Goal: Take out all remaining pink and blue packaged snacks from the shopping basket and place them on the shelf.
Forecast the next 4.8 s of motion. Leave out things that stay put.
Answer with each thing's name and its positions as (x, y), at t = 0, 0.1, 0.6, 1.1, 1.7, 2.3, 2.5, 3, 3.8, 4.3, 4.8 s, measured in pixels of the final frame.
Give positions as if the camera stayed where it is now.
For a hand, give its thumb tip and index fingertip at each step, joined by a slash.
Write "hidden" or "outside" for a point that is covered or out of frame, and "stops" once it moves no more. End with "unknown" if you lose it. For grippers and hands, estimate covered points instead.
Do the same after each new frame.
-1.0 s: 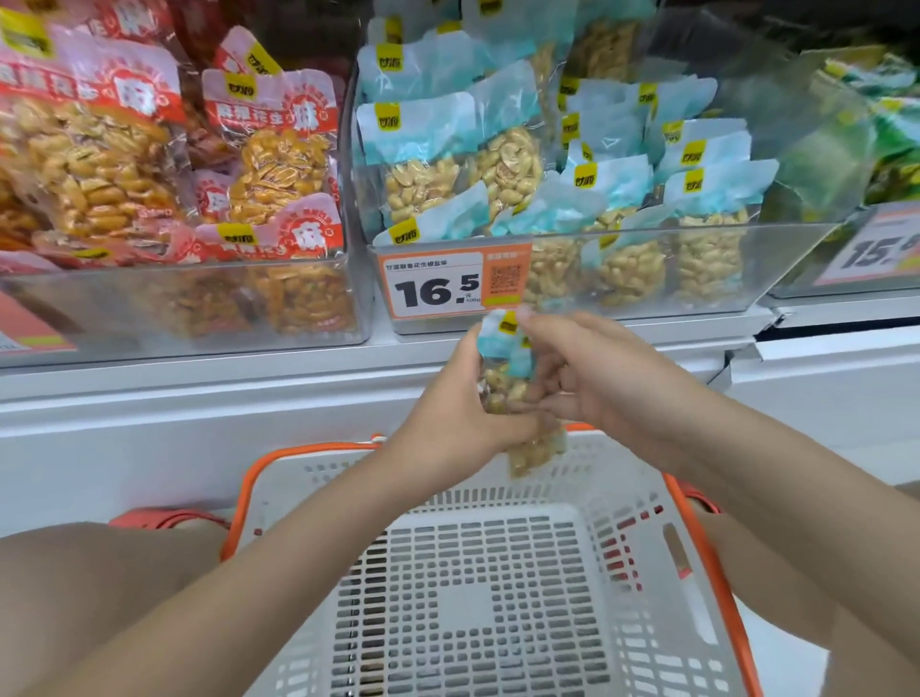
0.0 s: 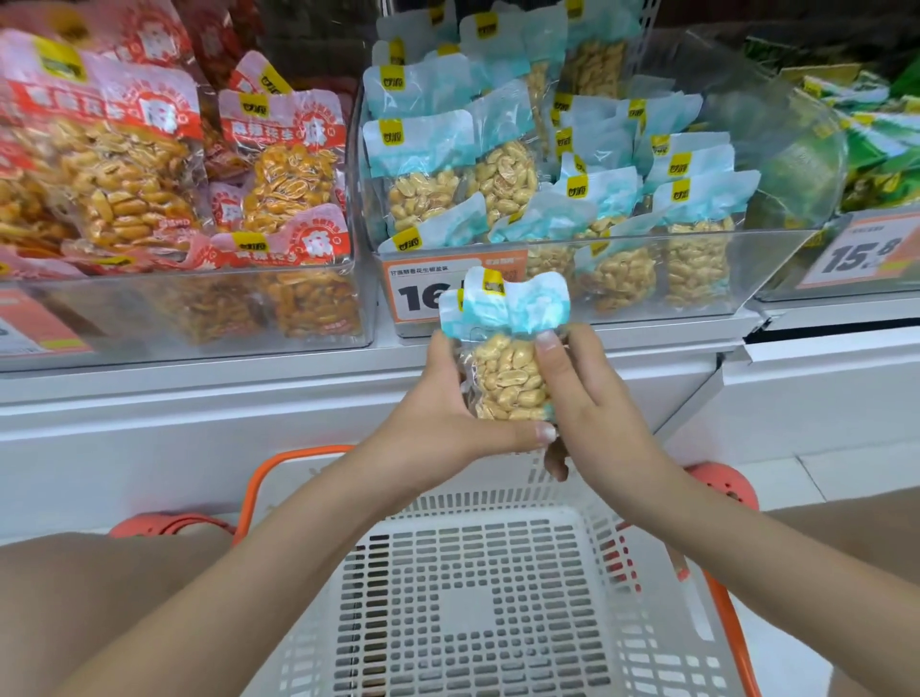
light blue peanut packet: (506, 349) (502, 344) (725, 70) (621, 22) (604, 48) (599, 56) (592, 77) (584, 99) (598, 98) stops
light blue peanut packet: (517, 60) (517, 60) (517, 60) (517, 60) (517, 60) (517, 60) (517, 60) (517, 60) (517, 60) (498, 70) (507, 69)
left hand: (546, 436)/(500, 329) (543, 427)/(496, 321) (518, 337)/(483, 286) (514, 338)/(501, 295) (511, 359)/(505, 305) (514, 367)/(505, 308) (512, 370)/(507, 311) (504, 356)/(500, 302) (494, 367)/(488, 314) (497, 360)/(492, 304) (502, 369)/(497, 316)
right hand: (541, 327)/(526, 344) (532, 328)/(518, 344) (665, 150)/(687, 94) (596, 74)/(618, 28) (583, 88)/(607, 45) (582, 85)/(622, 63) (583, 101)/(636, 56) (564, 109)/(621, 53) (520, 165)/(548, 165) (462, 71)/(455, 44) (515, 64)/(522, 25)

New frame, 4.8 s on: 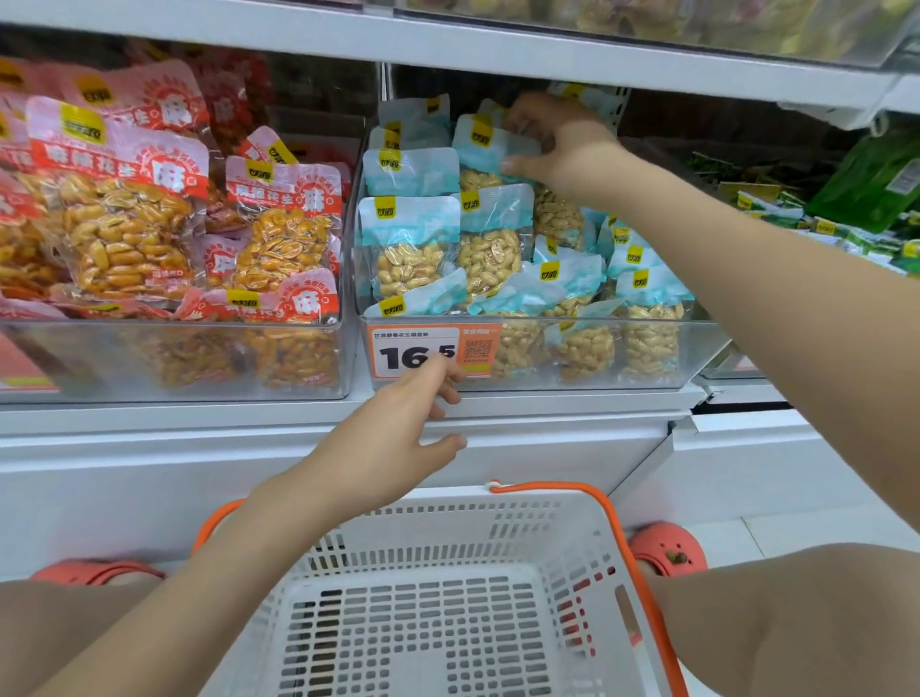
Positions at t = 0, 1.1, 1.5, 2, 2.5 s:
left hand: (472, 430)/(471, 379) (444, 392)/(457, 357) (450, 387)/(449, 310) (406, 409)/(428, 309) (411, 406)/(435, 301)
right hand: (499, 158)/(507, 126) (502, 207)/(496, 172) (495, 315)/(489, 239) (602, 318)/(618, 257) (603, 316)/(633, 259)

